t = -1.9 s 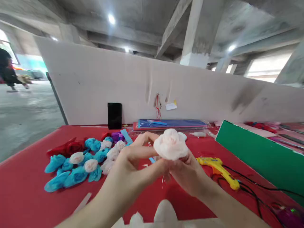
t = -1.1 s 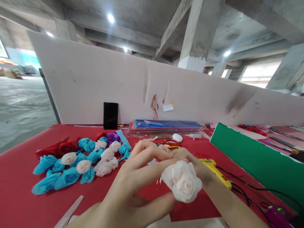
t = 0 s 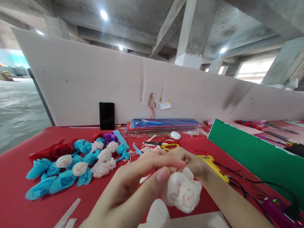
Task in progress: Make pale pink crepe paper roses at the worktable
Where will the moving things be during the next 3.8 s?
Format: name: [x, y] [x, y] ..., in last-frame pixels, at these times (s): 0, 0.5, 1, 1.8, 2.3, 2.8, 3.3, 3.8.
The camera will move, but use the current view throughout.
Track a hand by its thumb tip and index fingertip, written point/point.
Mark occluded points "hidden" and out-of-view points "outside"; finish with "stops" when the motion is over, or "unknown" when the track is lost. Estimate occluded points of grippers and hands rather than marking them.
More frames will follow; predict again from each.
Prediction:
pale pink crepe paper rose: [183, 191] [187, 186] [186, 181] [189, 187] [175, 162] [160, 163] [138, 164] [121, 173]
left hand: [167, 169]/[184, 174] [176, 171]/[173, 184] [174, 170]/[171, 184] [174, 174]/[176, 188] [150, 147]/[152, 148] [138, 172]/[147, 169] [106, 225]/outside [97, 203]/[102, 195]
right hand: [176, 180]/[182, 181] [179, 180]/[184, 180] [180, 179]/[179, 179] [170, 173]/[160, 174] [171, 156]/[165, 164] [155, 161]/[145, 158] [142, 167]/[136, 170] [126, 180]/[130, 190]

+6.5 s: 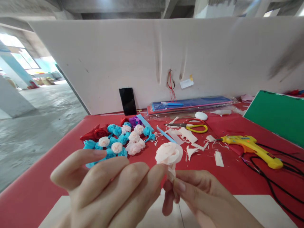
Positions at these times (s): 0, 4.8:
pale pink crepe paper rose: [169, 155] [187, 190]
left hand: [140, 189]/[148, 174] [190, 198]/[184, 186]
right hand: [174, 177]/[167, 195] [184, 179]/[186, 188]

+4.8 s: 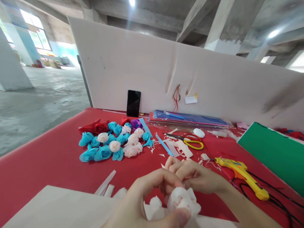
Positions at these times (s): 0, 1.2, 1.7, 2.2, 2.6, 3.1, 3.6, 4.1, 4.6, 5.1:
pale pink crepe paper rose: [183, 203] [172, 141] [198, 122] [163, 150] [156, 159] [155, 160] [155, 161] [153, 163] [168, 163] [167, 180]
long pale pink paper strip: [105, 183] [105, 183] [105, 183] [105, 183] [105, 183] [102, 181] [96, 181] [126, 186] [160, 191] [170, 210]
left hand: [186, 210]/[181, 198] [171, 174]/[174, 185] [161, 185]/[164, 196] [114, 161]/[118, 165] [105, 180]/[108, 179] [103, 180]/[104, 173] [99, 171]/[100, 166] unknown
right hand: [183, 191]/[180, 201] [170, 154]/[166, 159] [191, 132]/[194, 134] [163, 161]/[161, 165] [157, 172]/[155, 176] [156, 173]/[155, 178] [156, 173]/[154, 180] [157, 176]/[153, 182] [169, 177]/[165, 179] [170, 193]/[165, 200]

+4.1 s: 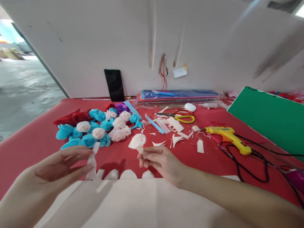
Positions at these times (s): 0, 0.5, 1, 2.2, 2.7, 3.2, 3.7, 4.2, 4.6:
pale pink crepe paper rose: [138, 142] [152, 139] [155, 155] [163, 124] [158, 122] [159, 121] [158, 126] [159, 129] [155, 131]
long pale pink paper strip: [111, 168] [147, 166] [157, 180] [155, 150] [151, 130] [153, 135] [158, 137] [161, 141] [161, 140]
right hand: [141, 153]/[141, 160] [153, 152]/[151, 155] [158, 166]/[154, 173] [161, 136]/[159, 139] [159, 135]/[154, 143] [158, 136]/[154, 146] [159, 142]/[158, 157] [158, 147]/[157, 163] [157, 146]/[162, 169]

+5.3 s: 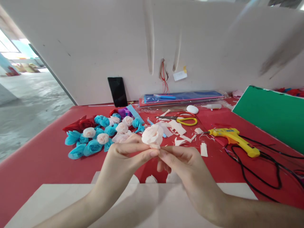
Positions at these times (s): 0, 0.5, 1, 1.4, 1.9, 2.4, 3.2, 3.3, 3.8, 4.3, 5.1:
pale pink crepe paper rose: [152, 136] [158, 129] [152, 135] [151, 139] [149, 139] [144, 136] [150, 139] [150, 139] [148, 142] [147, 141] [150, 139]
long pale pink paper strip: [156, 146] [158, 140] [167, 125] [162, 134] [163, 134] [161, 134] [159, 141] [161, 139] [165, 139] [171, 142] [167, 142]
left hand: [159, 149]/[161, 153] [156, 145]/[161, 158] [157, 149]/[160, 155] [160, 151]/[161, 167] [161, 150]/[159, 159] [160, 149]/[161, 166] [164, 152]/[170, 170] [163, 150]/[165, 175] [163, 153]/[157, 180] [164, 154]/[168, 151] [161, 149]/[166, 153]
right hand: [157, 150]/[158, 172] [162, 143]/[165, 163] [156, 150]/[157, 168] [156, 152]/[157, 173] [158, 153]/[164, 174] [155, 151]/[159, 168] [154, 154]/[151, 167] [153, 153]/[150, 164] [159, 146]/[159, 152] [160, 151]/[156, 152] [158, 142]/[159, 145]

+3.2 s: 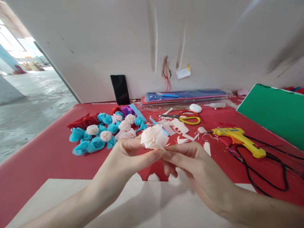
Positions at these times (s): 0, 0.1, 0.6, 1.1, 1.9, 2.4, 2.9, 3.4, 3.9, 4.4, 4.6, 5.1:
pale pink crepe paper rose: [154, 137] [153, 137] [152, 140] [150, 139] [154, 137] [160, 144] [167, 144] [169, 146] [172, 146] [174, 135] [176, 140] [174, 142]
long pale pink paper strip: [162, 139] [165, 137] [169, 137] [174, 140] [171, 140] [183, 159] [185, 177] [177, 177] [182, 171] [161, 164] [150, 158] [147, 142]
left hand: [167, 151]/[174, 169] [167, 149]/[169, 174] [166, 151]/[161, 178] [167, 153]/[172, 150] [164, 148]/[169, 152] [169, 158]/[176, 169] [167, 158]/[168, 151] [164, 163]/[154, 126] [171, 167]/[156, 136] [169, 152]/[164, 150] [167, 147]/[162, 156] [161, 145]/[164, 148]
right hand: [157, 152]/[154, 166] [157, 151]/[153, 162] [162, 144]/[163, 151] [164, 149]/[160, 151] [162, 141]/[162, 143] [160, 152]/[157, 153] [162, 163]/[163, 160] [157, 168]/[165, 163] [158, 174]/[169, 165] [159, 154]/[165, 150] [157, 162]/[165, 152] [156, 160]/[164, 148]

